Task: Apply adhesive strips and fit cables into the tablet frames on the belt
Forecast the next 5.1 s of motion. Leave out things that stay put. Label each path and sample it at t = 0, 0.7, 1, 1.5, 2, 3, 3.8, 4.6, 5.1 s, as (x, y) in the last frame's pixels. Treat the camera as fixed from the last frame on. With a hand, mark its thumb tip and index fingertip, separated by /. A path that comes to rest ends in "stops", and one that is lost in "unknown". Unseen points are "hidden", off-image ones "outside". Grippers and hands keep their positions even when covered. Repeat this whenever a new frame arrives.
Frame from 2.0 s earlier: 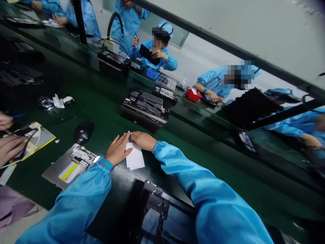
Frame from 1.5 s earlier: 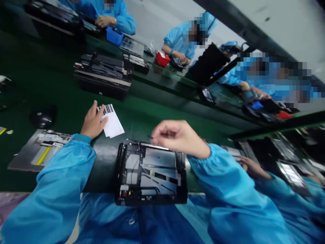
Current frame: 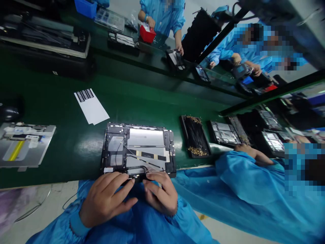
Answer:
black tablet frame with silver interior: (138, 150) (138, 150) (138, 150) (138, 150) (138, 150) (138, 150) (138, 150) (138, 150) (139, 129)
small black adhesive strip: hidden hidden hidden (83, 97) (86, 98) (168, 173) (166, 172) hidden hidden
left hand: (133, 194)/(134, 183) (91, 121)/(92, 109) (93, 111)/(82, 93) stops
right hand: (146, 188)/(141, 181) (137, 137)/(127, 129) (99, 102)/(96, 101) (87, 100)/(86, 102) (90, 104)/(91, 102) (174, 177)/(169, 175) (170, 177)/(168, 172) (172, 177)/(180, 162) (172, 153)/(177, 136)

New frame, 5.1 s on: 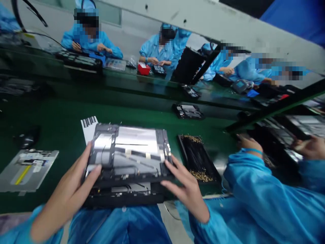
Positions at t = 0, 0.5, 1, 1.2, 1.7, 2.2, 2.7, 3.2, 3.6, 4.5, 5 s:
black tablet frame with silver interior: (129, 153) (135, 129) stops
small black adhesive strip: hidden hidden (92, 124) (91, 121) (126, 182) (118, 200) (118, 199) (119, 198) (120, 199) hidden hidden
left hand: (98, 165)/(92, 141) (97, 131)/(100, 123) (92, 134)/(88, 122) (93, 133)/(88, 122) (86, 128)/(85, 121) (106, 211)/(111, 204) (110, 211)/(114, 202) (111, 212)/(115, 202) (113, 209)/(116, 200) (90, 133)/(85, 119) (92, 135)/(84, 120)
right hand: (163, 179)/(165, 160) (141, 133)/(141, 127) (95, 126)/(95, 128) (94, 121)/(93, 123) (127, 186)/(126, 187) (127, 203)/(120, 200) (125, 202)/(119, 199) (125, 202)/(119, 199) (130, 208)/(122, 199) (100, 132)/(98, 133) (94, 127)/(93, 128)

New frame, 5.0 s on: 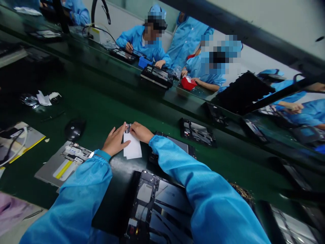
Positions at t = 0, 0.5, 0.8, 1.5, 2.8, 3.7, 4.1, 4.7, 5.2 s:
black tablet frame with silver interior: (162, 211) (162, 211) (162, 211) (162, 211) (162, 211) (182, 184) (178, 152) stops
black tablet frame with silver interior: (198, 132) (198, 132) (198, 132) (198, 132) (198, 132) (198, 132) (198, 132) (170, 120) (162, 204)
small black adhesive strip: (129, 127) (149, 127) (213, 234) outside outside hidden hidden hidden hidden
left hand: (129, 141)/(126, 122) (131, 140)/(130, 124) (135, 135)/(131, 123) outside outside (153, 189)/(152, 160) (154, 124)/(149, 116) (157, 115)/(152, 109) (123, 197)/(127, 177)
right hand: (131, 132)/(131, 133) (148, 127)/(149, 131) (216, 243)/(215, 236) outside outside (207, 235)/(224, 212) (199, 151)/(200, 141) (194, 135)/(190, 134) (214, 229)/(209, 214)

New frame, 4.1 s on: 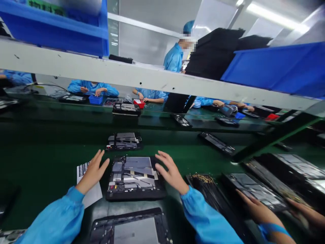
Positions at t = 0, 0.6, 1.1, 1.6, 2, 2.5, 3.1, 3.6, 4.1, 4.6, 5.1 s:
black tablet frame with silver interior: (124, 141) (121, 149) outside stops
small black adhesive strip: hidden hidden hidden hidden (82, 174) (81, 173) outside outside outside outside outside
left hand: (108, 159)/(105, 151) (102, 151)/(99, 146) outside (86, 188)/(79, 169) (87, 187)/(76, 168) (88, 186)/(80, 166) (82, 197)/(85, 183) outside outside outside outside
right hand: (154, 166)/(152, 156) (145, 154)/(143, 153) outside/(170, 236) (84, 182)/(84, 183) (85, 180)/(85, 178) (82, 175)/(82, 174) outside outside outside outside outside

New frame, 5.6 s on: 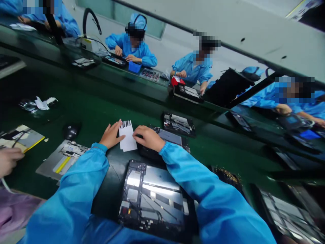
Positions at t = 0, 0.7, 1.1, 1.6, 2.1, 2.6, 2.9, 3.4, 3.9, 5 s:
small black adhesive strip: hidden (126, 123) (195, 218) (195, 232) (188, 229) (185, 227) stops
left hand: (125, 134)/(123, 119) (126, 136)/(122, 120) (124, 133)/(124, 122) (182, 238)/(185, 232) (177, 231)/(181, 228) (177, 231)/(179, 227) (176, 230)/(181, 228) (176, 230)/(178, 229) (177, 230)/(183, 227) (177, 230)/(182, 227)
right hand: (135, 138)/(133, 139) (128, 125)/(128, 128) (197, 220)/(197, 217) (200, 237)/(201, 238) (196, 240)/(193, 236) (194, 236)/(191, 233) (193, 234)/(189, 230) (193, 235)/(190, 233) (193, 233)/(189, 230) (189, 237)/(188, 231)

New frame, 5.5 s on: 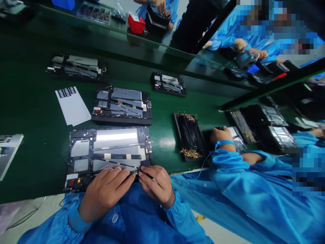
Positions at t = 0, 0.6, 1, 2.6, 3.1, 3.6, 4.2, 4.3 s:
black tablet frame with silver interior: (78, 68) (78, 68) (78, 68) (62, 65) (7, 29) hidden hidden hidden
black tablet frame with silver interior: (169, 83) (169, 83) (169, 83) hidden (133, 41) (78, 134) (113, 170) (113, 170)
left hand: (125, 182)/(133, 177) (125, 181)/(133, 176) (114, 181)/(120, 168) (40, 54)/(38, 58) outside outside/(36, 119) (37, 142)/(44, 124) (36, 113)/(46, 103)
right hand: (142, 180)/(138, 175) (142, 177)/(137, 174) (140, 180)/(140, 167) unknown

